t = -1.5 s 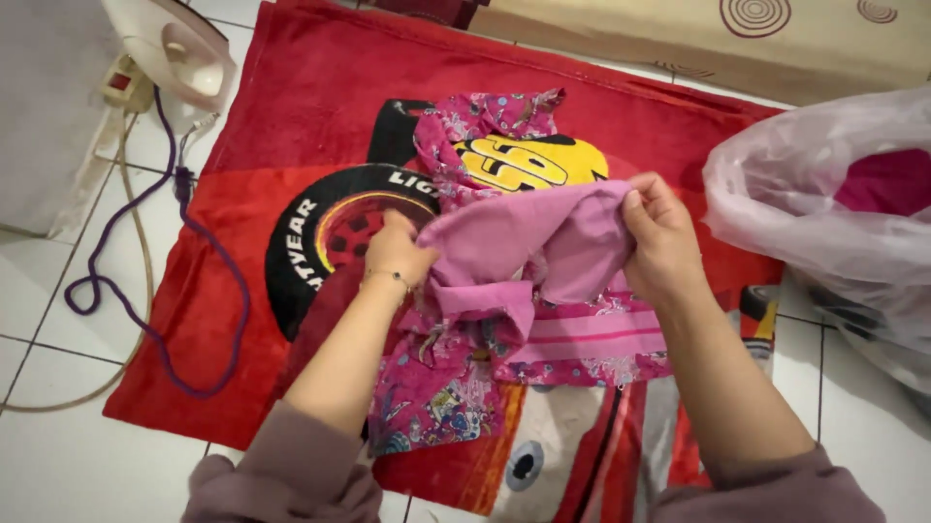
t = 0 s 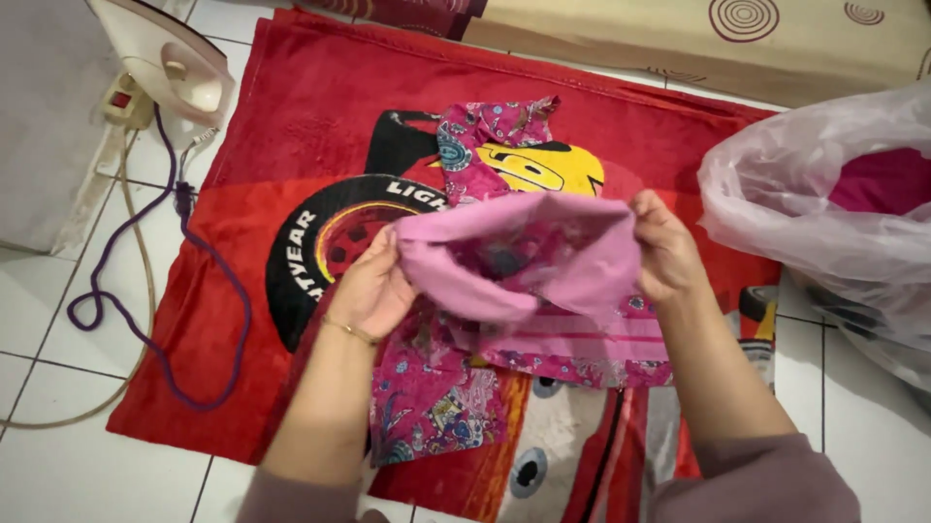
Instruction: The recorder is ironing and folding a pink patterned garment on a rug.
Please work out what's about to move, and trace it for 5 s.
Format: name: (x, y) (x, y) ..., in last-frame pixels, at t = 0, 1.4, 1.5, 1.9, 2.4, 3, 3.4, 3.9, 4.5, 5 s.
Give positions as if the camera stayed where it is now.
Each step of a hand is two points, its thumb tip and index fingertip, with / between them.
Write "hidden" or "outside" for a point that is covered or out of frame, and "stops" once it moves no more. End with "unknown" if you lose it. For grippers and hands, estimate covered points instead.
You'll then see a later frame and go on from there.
pink patterned garment: (509, 291) (527, 298) (527, 298) (508, 290) (475, 301) (432, 305) (439, 309) (450, 311) (455, 307) (448, 310)
left hand: (405, 243)/(426, 230) (508, 205)/(506, 171) (484, 199)/(481, 174) (341, 180)/(357, 173) (330, 179)/(344, 157) (168, 311)/(160, 298) (335, 257)/(303, 228) (315, 274)/(286, 257) (330, 251)/(324, 260) (331, 279)/(331, 282)
right hand: (630, 220)/(635, 208) (535, 203)/(539, 173) (539, 208)/(547, 176) (530, 206)/(541, 186) (443, 289)/(445, 257) (554, 249)/(557, 229) (611, 230)/(617, 239) (615, 263)/(610, 243) (617, 243)/(618, 230) (630, 283)/(617, 283)

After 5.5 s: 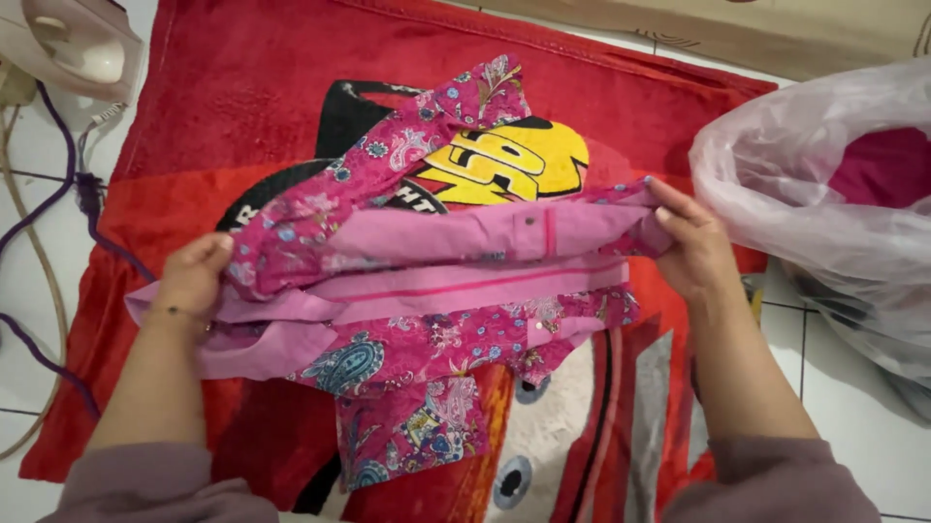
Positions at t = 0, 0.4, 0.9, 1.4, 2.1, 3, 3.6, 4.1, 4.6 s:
pink patterned garment: (422, 283) (419, 270) (408, 299) (414, 303) (419, 289) (459, 280) (478, 251) (469, 218) outside
left hand: (229, 241)/(241, 241) (113, 171)/(131, 173) (269, 275)/(271, 267) (306, 288)/(264, 265) (63, 117)/(99, 128) (176, 113)/(187, 78) (124, 93)/(101, 44) outside outside
right hand: (654, 215)/(648, 183) (734, 175)/(745, 160) (661, 250)/(654, 222) (631, 280)/(619, 252) (851, 153)/(847, 151) outside outside (851, 45)/(845, 46) outside

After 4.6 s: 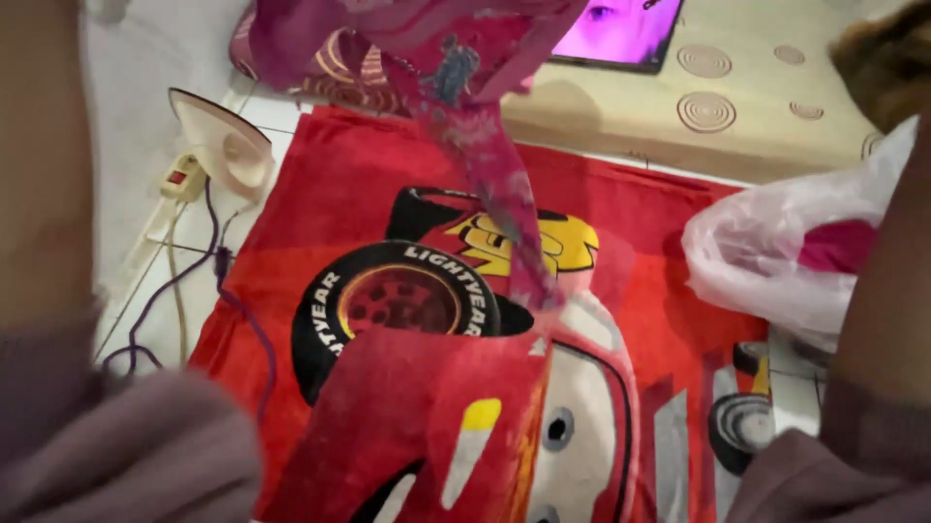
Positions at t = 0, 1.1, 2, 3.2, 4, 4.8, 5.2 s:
pink patterned garment: (444, 58) (477, 329) (453, 305) (463, 329) (468, 329) (480, 273) (473, 281)
left hand: (102, 6)/(141, 11) (298, 455)/(294, 437) (354, 342)/(348, 334) (332, 445)/(329, 446) (293, 517)/(305, 507) (362, 288)/(360, 268) (309, 335)/(302, 324)
right hand: (840, 119)/(839, 107) (634, 485)/(626, 477) (405, 237)/(398, 227) (596, 358)/(602, 352) (641, 493)/(632, 483) (654, 311)/(654, 300) (619, 363)/(632, 339)

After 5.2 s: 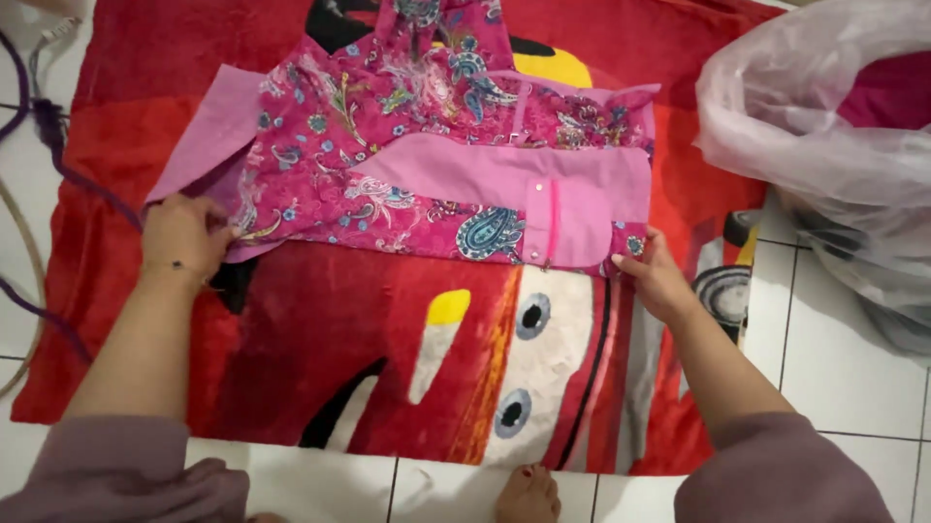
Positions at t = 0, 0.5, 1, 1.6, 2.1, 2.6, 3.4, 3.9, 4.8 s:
pink patterned garment: (444, 160) (441, 167) (434, 163) (443, 183) (441, 178) (419, 177) (422, 171) (429, 164) (406, 162)
left hand: (237, 238)/(224, 224) (229, 200)/(219, 195) (244, 221)/(240, 218) (243, 210)/(235, 205) (393, 251)/(363, 207) (391, 239)/(319, 203) (388, 248)/(276, 202) (389, 247)/(282, 204) (387, 257)/(305, 196)
right hand: (616, 255)/(631, 226) (620, 281)/(610, 270) (625, 274)/(617, 261) (647, 246)/(658, 222) (610, 221)/(622, 218) (439, 167)/(437, 159) (366, 150)/(377, 160) (375, 116)/(371, 111) (497, 2)/outside

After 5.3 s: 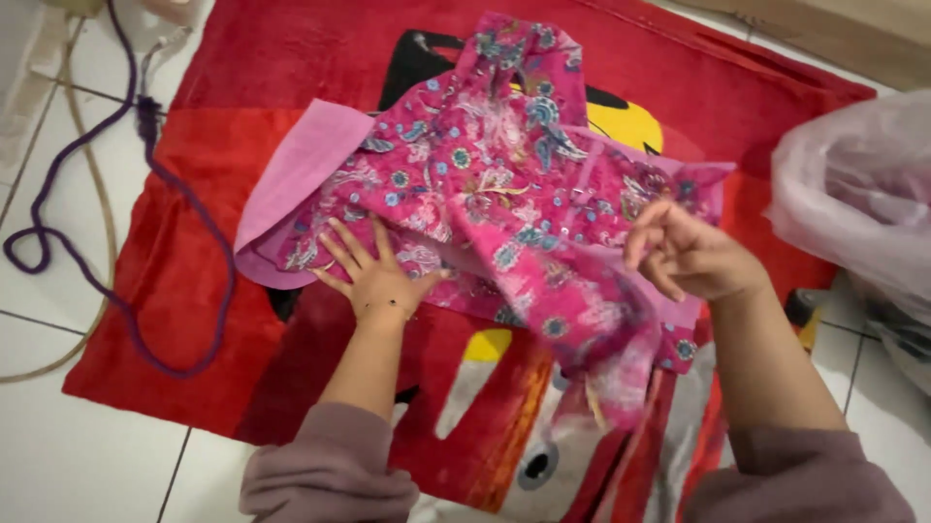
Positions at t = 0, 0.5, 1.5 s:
left hand: (448, 280)/(371, 212) (446, 282)/(364, 225) (324, 248)/(306, 240)
right hand: (663, 260)/(641, 228) (587, 373)/(599, 353) (720, 299)/(730, 285)

